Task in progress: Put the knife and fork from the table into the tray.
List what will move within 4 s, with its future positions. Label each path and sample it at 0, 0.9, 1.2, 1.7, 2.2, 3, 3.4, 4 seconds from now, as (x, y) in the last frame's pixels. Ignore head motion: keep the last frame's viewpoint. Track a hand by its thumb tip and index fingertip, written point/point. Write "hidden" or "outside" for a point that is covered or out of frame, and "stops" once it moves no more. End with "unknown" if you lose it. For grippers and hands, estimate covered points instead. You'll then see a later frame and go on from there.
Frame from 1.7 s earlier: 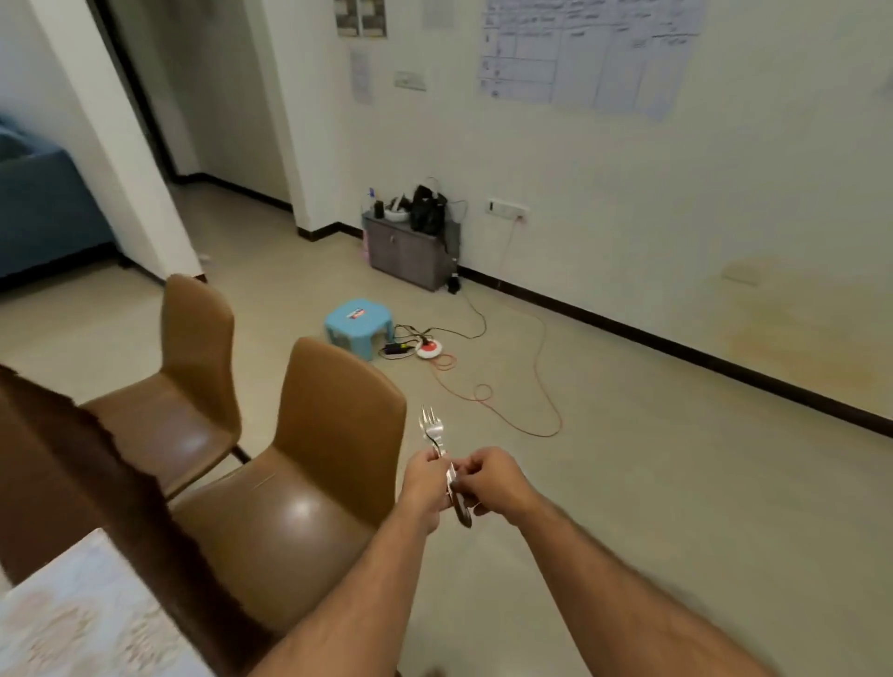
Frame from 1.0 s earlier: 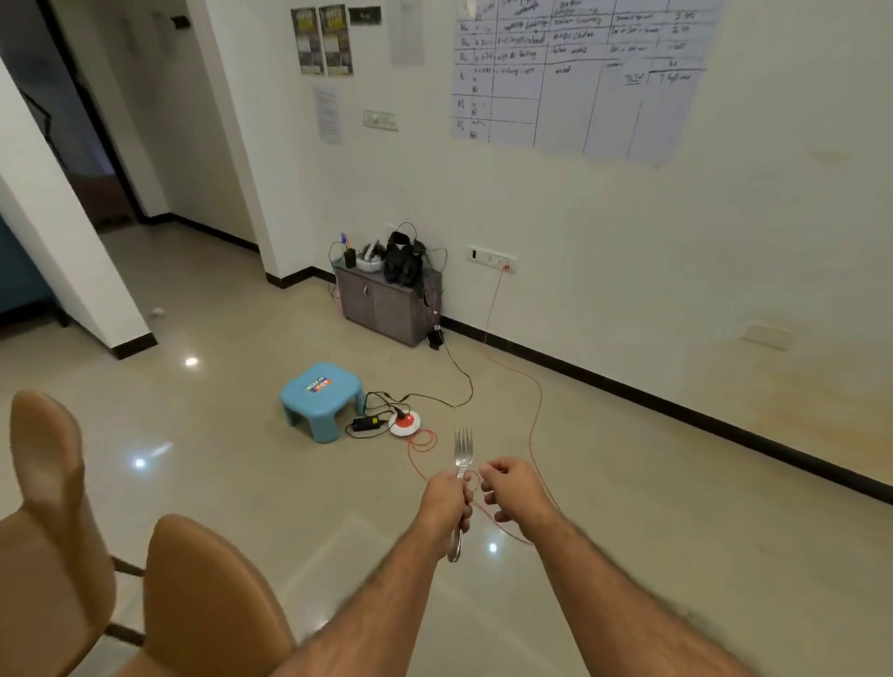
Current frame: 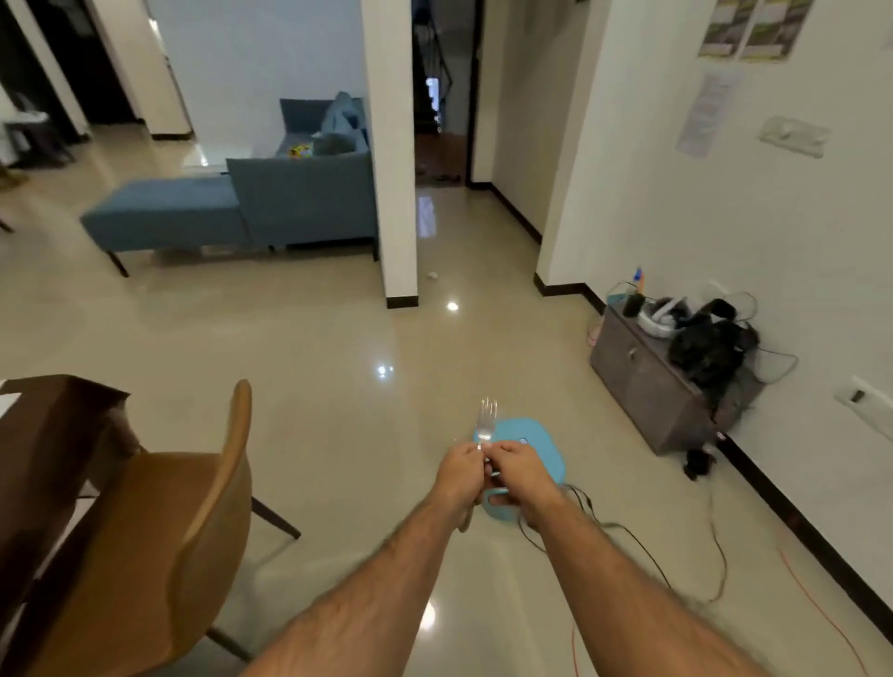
silver fork: (479, 461) (296, 287) (235, 266) (127, 274) outside outside outside outside
left hand: (481, 457)/(498, 468) (293, 275)/(303, 276) (233, 263)/(242, 263) (120, 267)/(127, 271) outside outside outside outside
right hand: (483, 449)/(476, 462) (293, 274)/(296, 281) (240, 258)/(241, 263) (129, 254)/(135, 256) outside outside outside outside

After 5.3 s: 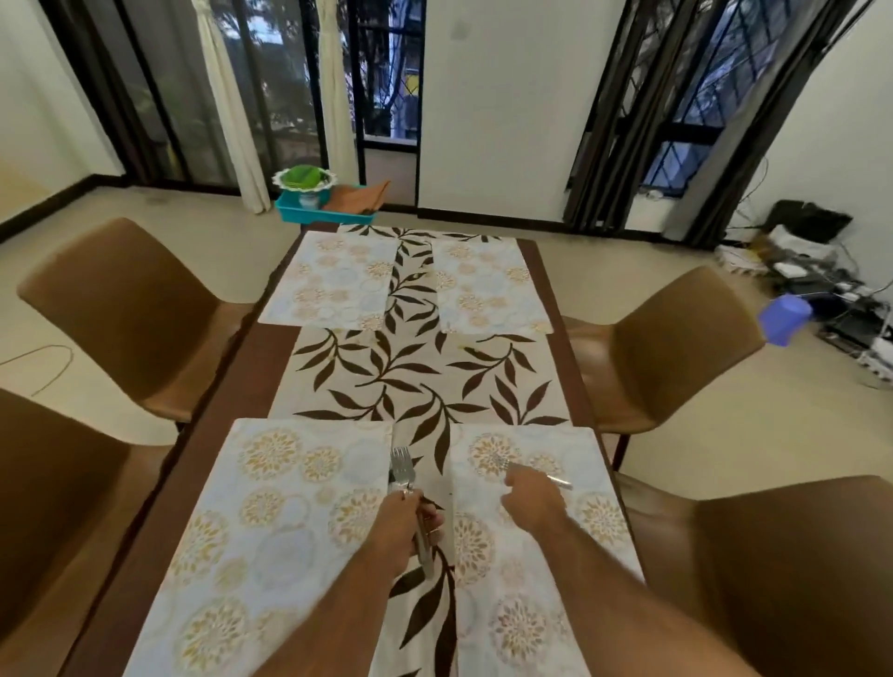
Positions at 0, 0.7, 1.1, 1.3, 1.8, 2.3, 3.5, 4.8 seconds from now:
silver fork: (414, 511) (460, 517) (468, 535) (465, 536) (451, 540) (274, 616) outside outside
silver fork: (532, 472) (532, 486) (533, 495) (529, 496) (492, 493) hidden hidden hidden
left hand: (417, 497)/(428, 506) (465, 496)/(469, 503) (466, 502)/(477, 519) (464, 503)/(474, 522) (440, 500)/(459, 524) (264, 590)/(293, 590) outside outside
right hand: (506, 494)/(506, 479) (557, 500)/(553, 490) (555, 518)/(557, 508) (546, 523)/(548, 514) (503, 525)/(504, 524) (302, 645)/(294, 669) outside outside

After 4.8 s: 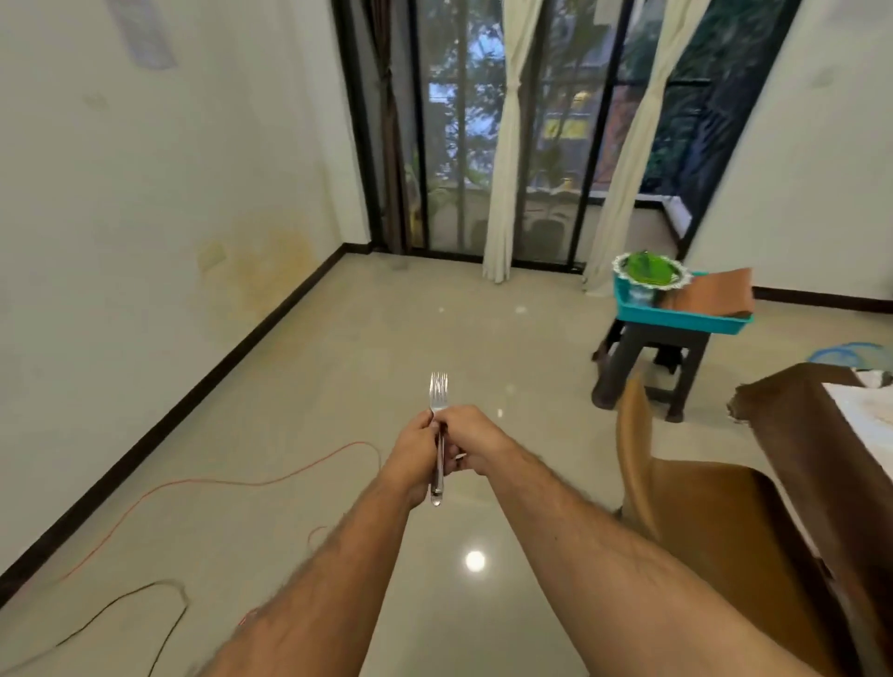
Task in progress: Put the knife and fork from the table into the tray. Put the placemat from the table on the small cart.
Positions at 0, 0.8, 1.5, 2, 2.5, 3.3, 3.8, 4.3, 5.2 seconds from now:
silver fork: (440, 438) (584, 255) (641, 211) (648, 230) (653, 246) (650, 258) (659, 237) (657, 217) hidden
left hand: (434, 432)/(459, 427) (589, 256)/(604, 260) (643, 220)/(651, 222) unknown
right hand: (438, 424)/(428, 433) (590, 256)/(581, 259) (644, 223)/(638, 219) unknown

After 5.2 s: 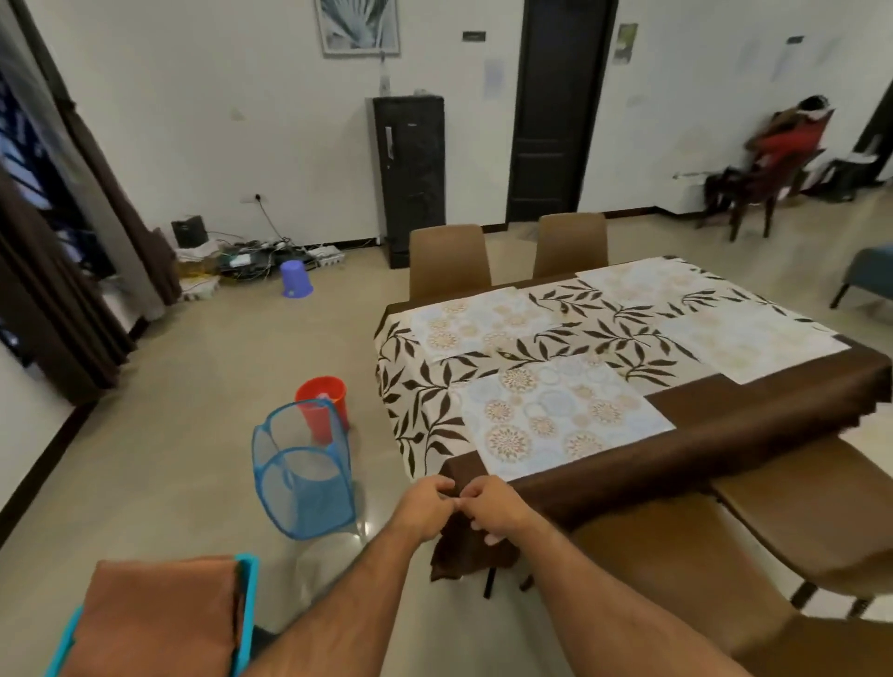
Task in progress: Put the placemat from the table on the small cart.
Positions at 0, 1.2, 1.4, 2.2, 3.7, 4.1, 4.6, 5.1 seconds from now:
white floral placemat: (558, 412) (554, 471) (556, 485) (584, 519) (496, 418) (495, 425) (496, 426) (513, 406)
left hand: (461, 500)/(453, 479) (505, 372)/(498, 363) (512, 372)/(506, 366) (511, 366)/(513, 372) (446, 296)/(451, 298) (446, 307)/(446, 309) (456, 300)/(454, 302) (454, 279)/(461, 279)
right hand: (459, 498)/(457, 496) (546, 446)/(555, 449) (551, 443)/(555, 449) (548, 438)/(563, 466) (485, 339)/(486, 344) (486, 340)/(484, 337) (480, 337)/(483, 345) (493, 314)/(494, 328)

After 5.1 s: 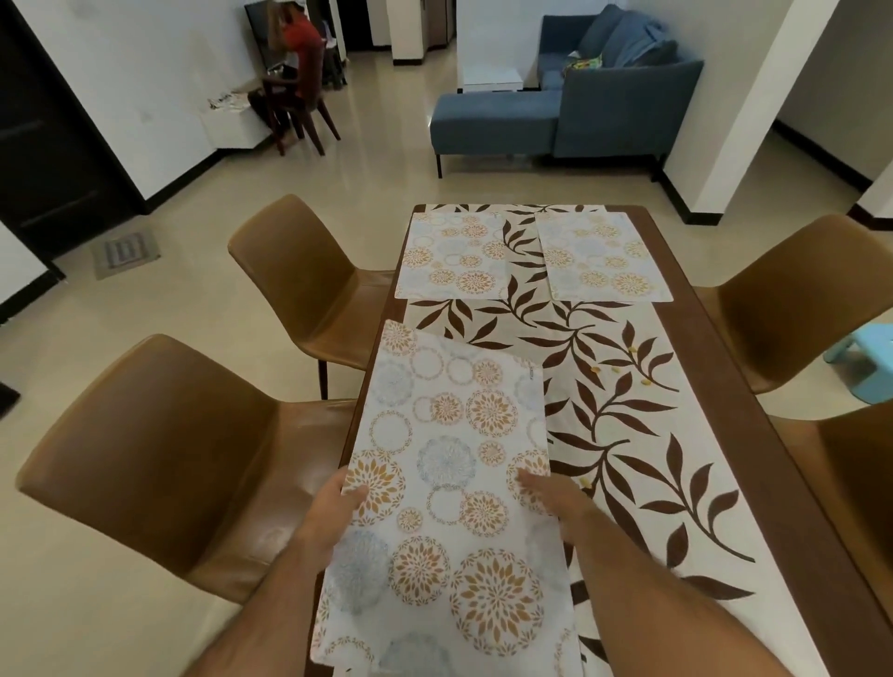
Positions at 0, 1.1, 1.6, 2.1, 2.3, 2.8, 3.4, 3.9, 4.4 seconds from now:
white floral placemat: (446, 489) (453, 370) (482, 360) (750, 485) outside outside outside outside outside
left hand: (364, 491)/(374, 477) (380, 408)/(371, 383) (419, 398)/(410, 383) (669, 452)/(647, 433) (844, 518)/(820, 496) outside outside outside outside
right hand: (509, 476)/(518, 488) (533, 394)/(533, 372) (552, 408)/(554, 385) (873, 509)/(869, 493) outside outside outside outside outside

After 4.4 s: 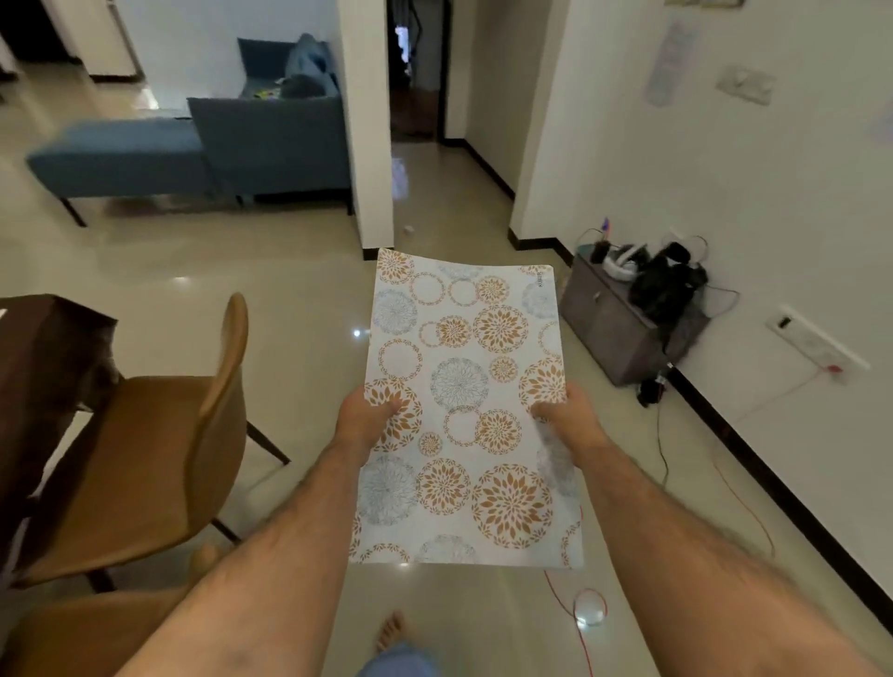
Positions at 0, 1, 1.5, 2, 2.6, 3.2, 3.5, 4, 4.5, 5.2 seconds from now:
white floral placemat: (463, 406) (306, 208) (214, 174) (108, 171) outside outside outside outside outside outside
left hand: (402, 401)/(392, 389) (269, 214)/(259, 214) (179, 185)/(168, 188) (80, 180)/(51, 202) outside outside outside outside outside outside
right hand: (530, 415)/(532, 397) (345, 196)/(340, 187) (249, 160)/(242, 151) (130, 150)/(117, 144) outside outside outside outside outside outside

